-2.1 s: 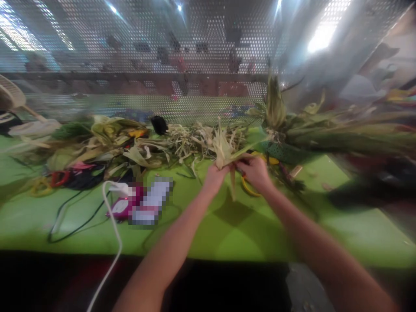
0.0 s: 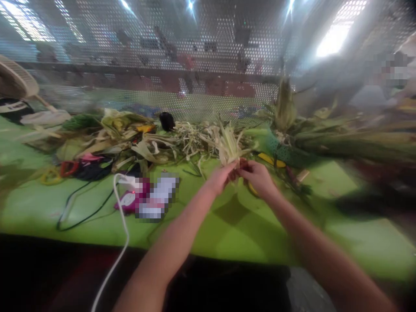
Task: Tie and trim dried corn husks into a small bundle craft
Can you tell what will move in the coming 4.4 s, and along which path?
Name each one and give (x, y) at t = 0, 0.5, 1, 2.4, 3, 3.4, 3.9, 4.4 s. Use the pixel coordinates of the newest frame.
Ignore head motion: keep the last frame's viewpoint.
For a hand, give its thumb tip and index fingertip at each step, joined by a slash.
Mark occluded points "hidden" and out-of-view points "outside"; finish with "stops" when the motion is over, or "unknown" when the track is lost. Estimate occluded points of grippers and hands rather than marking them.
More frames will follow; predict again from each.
small bundle of dried corn husk strips: (232, 158) (232, 160) (234, 170) (223, 160) (225, 162) (221, 159) (237, 167) (246, 165)
left hand: (230, 160)/(234, 161) (233, 165)/(237, 160) (236, 176)/(235, 166) (226, 162)/(229, 165) (226, 166)/(228, 166) (220, 164)/(222, 161) (236, 176)/(236, 173) (237, 165)/(237, 169)

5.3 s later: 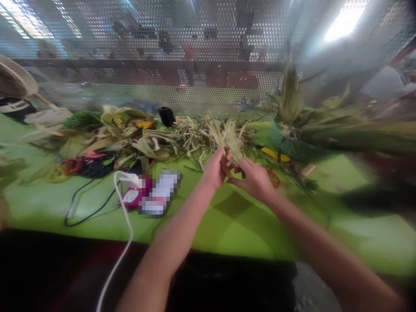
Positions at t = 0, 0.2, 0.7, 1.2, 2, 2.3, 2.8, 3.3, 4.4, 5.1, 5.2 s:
small bundle of dried corn husk strips: (222, 154) (225, 154) (226, 154) (227, 154) (222, 150) (224, 154) (227, 151) (226, 154) (227, 148) (244, 165) (244, 166)
left hand: (214, 145)/(221, 150) (219, 147)/(223, 151) (220, 149)/(223, 151) (219, 148)/(222, 149) (216, 147)/(219, 147) (217, 148)/(221, 149) (222, 150)/(226, 150) (220, 148)/(225, 149) (223, 150)/(223, 158) (240, 161)/(240, 168) (240, 162)/(240, 170)
right hand: (221, 178)/(227, 173) (223, 173)/(230, 171) (227, 171)/(225, 171) (230, 172)/(228, 173) (229, 173)/(229, 175) (226, 173)/(224, 175) (225, 173)/(225, 174) (229, 174)/(227, 177) (225, 175)/(224, 176) (240, 157)/(241, 159) (240, 158)/(240, 159)

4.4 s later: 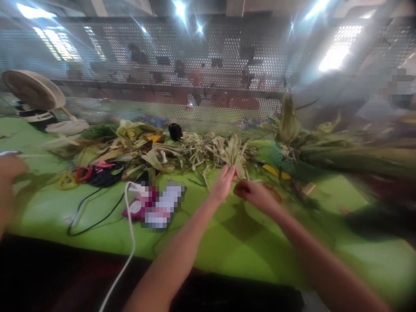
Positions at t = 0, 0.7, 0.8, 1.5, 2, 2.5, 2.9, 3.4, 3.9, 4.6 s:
small bundle of dried corn husk strips: (231, 165) (247, 182) (247, 183) (227, 176) (224, 178) (223, 178) (225, 180) (233, 181) (233, 183) (236, 182)
left hand: (228, 167)/(227, 174) (243, 177)/(243, 184) (243, 179)/(243, 186) (224, 166)/(222, 171) (220, 162)/(219, 168) (220, 160)/(218, 166) (224, 164)/(222, 169) (231, 170)/(230, 175) stops
right hand: (228, 190)/(227, 192) (243, 174)/(244, 176) (243, 175)/(243, 176) (274, 178)/(272, 175) (258, 200)/(257, 193) (302, 197)/(299, 191) (301, 201)/(303, 198) (284, 189)/(285, 191) (292, 196)/(288, 192) (299, 186)/(302, 186)

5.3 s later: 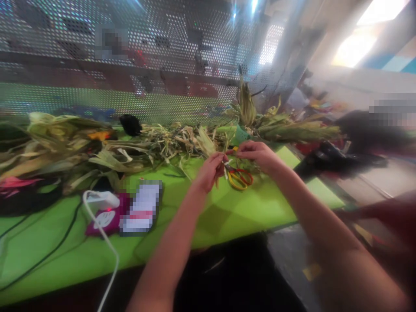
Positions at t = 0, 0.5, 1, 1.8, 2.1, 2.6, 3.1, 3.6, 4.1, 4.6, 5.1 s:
small bundle of dried corn husk strips: (221, 163) (220, 161) (207, 161) (219, 171) (217, 170) (221, 174) (217, 177) (216, 173) (210, 170) (227, 165) (214, 166)
thin corn husk tying strip: (234, 156) (225, 157) (226, 167) (226, 165) (227, 162) (229, 167) (233, 169) (224, 164) (217, 173) (229, 162) (220, 167)
left hand: (216, 155)/(217, 161) (214, 154)/(214, 158) (200, 150)/(202, 155) (218, 161)/(215, 167) (214, 162)/(214, 169) (215, 176)/(217, 180) (212, 178)/(212, 183) (215, 163)/(215, 167) (204, 162)/(205, 165) (217, 166)/(218, 168) (206, 167)/(208, 172)
right hand: (229, 155)/(230, 155) (218, 155)/(219, 154) (219, 164)/(220, 163) (223, 162)/(220, 164) (223, 163)/(221, 163) (225, 166)/(224, 166) (229, 166)/(231, 167) (220, 163)/(220, 164) (213, 175)/(210, 176) (224, 159)/(222, 161) (217, 168)/(214, 170)

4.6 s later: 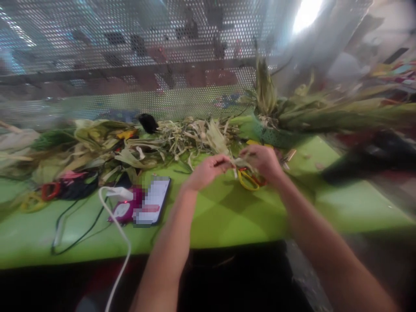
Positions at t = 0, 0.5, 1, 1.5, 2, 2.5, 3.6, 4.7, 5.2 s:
small bundle of dried corn husk strips: (234, 163) (221, 164) (217, 161) (238, 175) (224, 164) (224, 161) (227, 177) (222, 178) (223, 180)
thin corn husk tying strip: (237, 159) (227, 165) (228, 164) (236, 166) (228, 164) (229, 160) (232, 160) stops
left hand: (221, 165)/(224, 167) (213, 164)/(215, 169) (214, 156)/(215, 159) (225, 175)/(227, 176) (216, 160)/(218, 163) (215, 156)/(217, 157) (220, 157)/(220, 162) (224, 168)/(224, 165) (221, 164)/(218, 163)
right hand: (231, 157)/(230, 158) (223, 167)/(220, 169) (223, 166)/(222, 168) (228, 163)/(227, 164) (221, 166)/(221, 170) (225, 162)/(223, 157) (224, 161)/(225, 163) (230, 160)/(226, 160) (226, 164)/(225, 165)

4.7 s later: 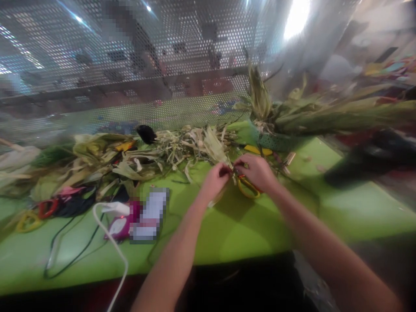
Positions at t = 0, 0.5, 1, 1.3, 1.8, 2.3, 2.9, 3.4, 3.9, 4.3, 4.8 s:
small bundle of dried corn husk strips: (221, 186) (223, 188) (225, 189) (224, 188) (229, 188) (224, 191) (222, 189) (218, 184) (219, 180) (215, 183) (222, 177)
left hand: (223, 175)/(223, 173) (219, 171)/(216, 170) (219, 175)/(218, 171) (218, 174)/(220, 170) (216, 170)/(219, 169) (219, 172)/(219, 169) (218, 169)/(217, 168) (213, 164)/(210, 166) (215, 165)/(211, 167) (216, 168)/(211, 166) (221, 172)/(220, 170)

